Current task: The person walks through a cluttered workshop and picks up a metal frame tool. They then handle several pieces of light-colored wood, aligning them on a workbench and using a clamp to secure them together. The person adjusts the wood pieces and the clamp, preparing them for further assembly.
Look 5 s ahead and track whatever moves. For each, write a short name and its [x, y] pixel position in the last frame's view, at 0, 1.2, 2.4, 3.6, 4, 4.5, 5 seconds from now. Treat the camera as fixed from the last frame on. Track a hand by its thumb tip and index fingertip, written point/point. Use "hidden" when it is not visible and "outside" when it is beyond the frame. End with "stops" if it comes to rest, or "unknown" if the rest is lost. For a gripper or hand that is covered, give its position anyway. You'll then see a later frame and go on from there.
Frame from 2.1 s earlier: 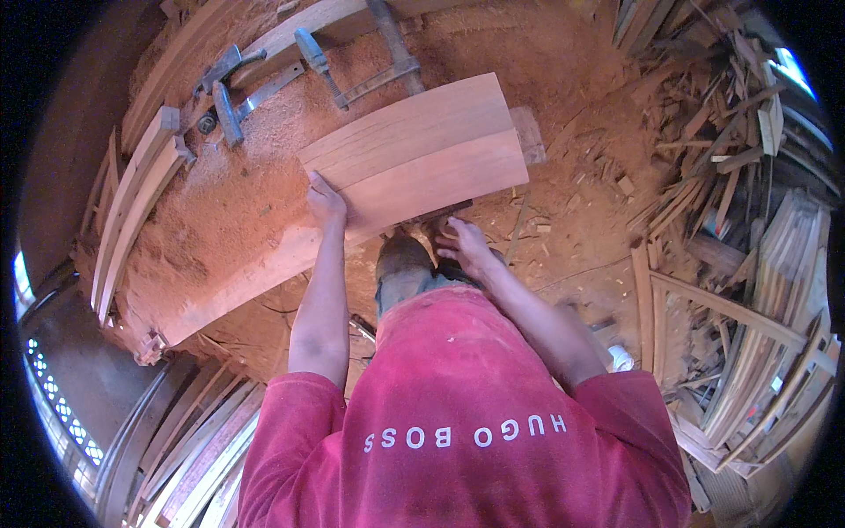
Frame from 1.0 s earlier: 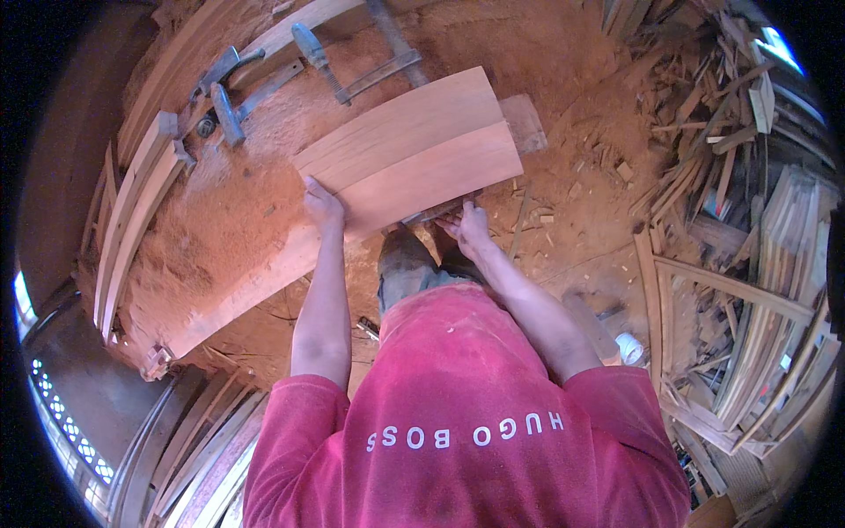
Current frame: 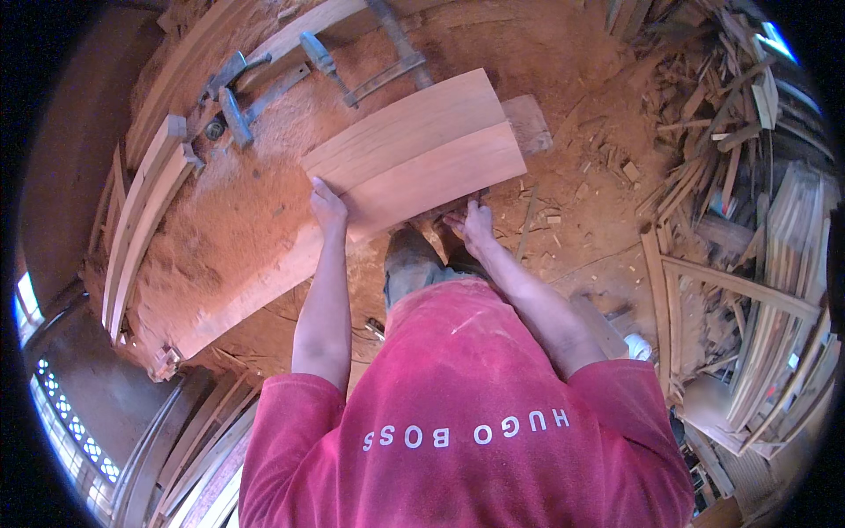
light-colored wooden board: [401, 127] [409, 130] [397, 128] [379, 117] [326, 60] [365, 39] [377, 54]
left hand: [318, 178]/[325, 186] [385, 79]/[372, 68] [333, 186]/[329, 186] [303, 175]/[295, 152] [258, 124]/[246, 106] [285, 105]/[275, 83] [308, 128]/[290, 103]
right hand: [468, 199]/[460, 200] [469, 192]/[458, 199] [481, 104]/[501, 99] [475, 67]/[497, 52] [428, 5]/outside outside [463, 8]/outside

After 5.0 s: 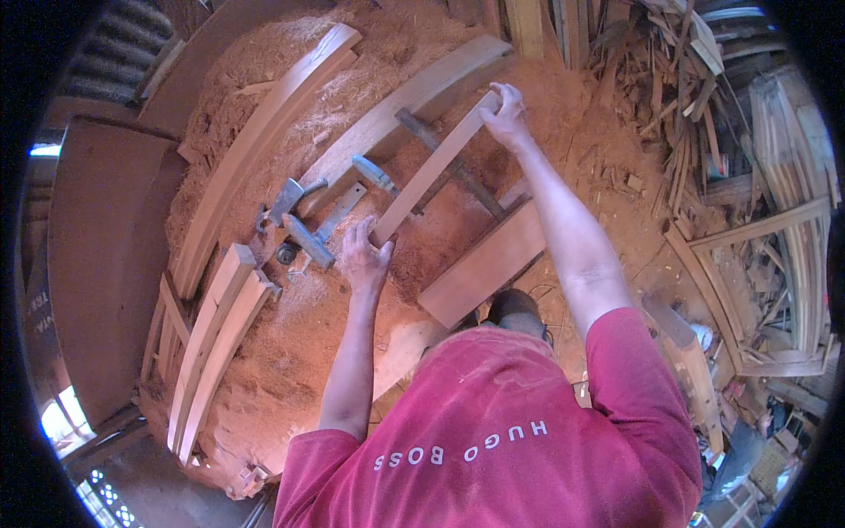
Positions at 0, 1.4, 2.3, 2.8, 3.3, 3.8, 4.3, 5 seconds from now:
left hand: [394, 239]/[372, 219] [553, 302]/[551, 290] [641, 263]/[639, 255] [692, 282]/[687, 273] [684, 317]/[681, 309] [695, 371]/[695, 363] [696, 384]/[693, 376] [721, 417]/[720, 413]
right hand: [483, 108]/[495, 86] [646, 388]/[650, 389] [610, 394]/[606, 395] [624, 393]/[619, 397] [623, 408]/[617, 411] [622, 448]/[618, 449] [624, 442]/[620, 442] [670, 468]/[665, 468]

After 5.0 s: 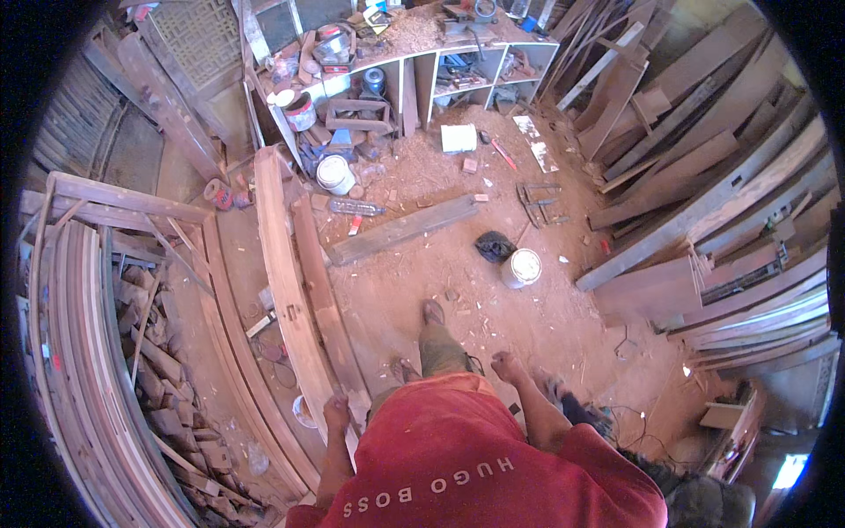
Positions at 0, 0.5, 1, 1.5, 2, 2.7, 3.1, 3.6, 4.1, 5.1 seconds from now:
left hand: [342, 396]/[345, 403] [321, 358]/[329, 372] [343, 381]/[347, 393] [295, 336]/[301, 339] [344, 359]/[352, 363] [350, 352]/[356, 357] [329, 362]/[335, 368] [344, 408]/[352, 413] [295, 382]/[300, 381] [426, 385]/[428, 381]
right hand: [491, 363]/[494, 357] [454, 251]/[455, 247] [396, 224]/[397, 219] [379, 207]/[377, 203] [295, 210]/[295, 209] [300, 225]/[303, 221] [303, 237]/[306, 231] [334, 255]/[339, 249] [389, 252]/[388, 245] [445, 234]/[439, 231]

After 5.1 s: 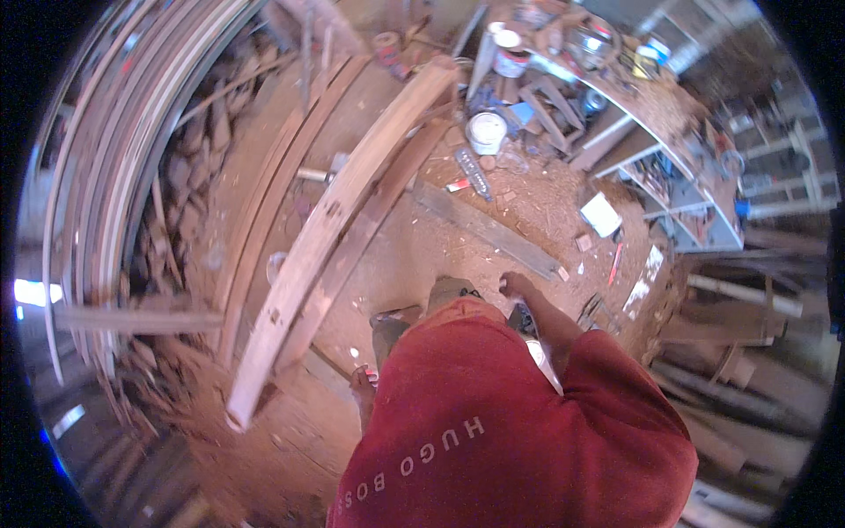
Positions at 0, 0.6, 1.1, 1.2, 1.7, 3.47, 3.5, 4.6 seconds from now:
left hand: [361, 367]/[367, 364] [377, 447]/[375, 445] [416, 452]/[420, 449] [410, 447]/[414, 443] [356, 467]/[360, 464] [289, 519]/[292, 517] [283, 519]/[285, 517] [166, 408]/[167, 409]
right hand: [502, 291]/[502, 282] [394, 285]/[391, 283] [302, 336]/[300, 335] [293, 342]/[291, 340] [258, 396]/[258, 392] [230, 449]/[232, 447] [228, 447]/[229, 445] [205, 425]/[210, 424]

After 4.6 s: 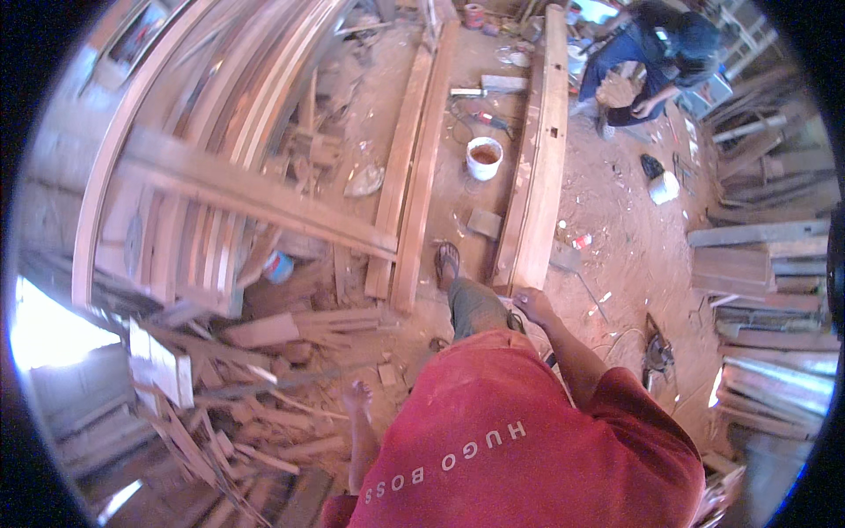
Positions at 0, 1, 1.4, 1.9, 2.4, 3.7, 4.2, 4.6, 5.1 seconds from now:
left hand: [355, 381]/[358, 382] [391, 134]/[388, 136] [416, 33]/[415, 36] [427, 15]/[426, 17] outside outside outside outside outside
right hand: [511, 300]/[517, 296] [530, 119]/[529, 124] [520, 85]/[521, 91] [508, 42]/[514, 48] outside outside outside outside outside

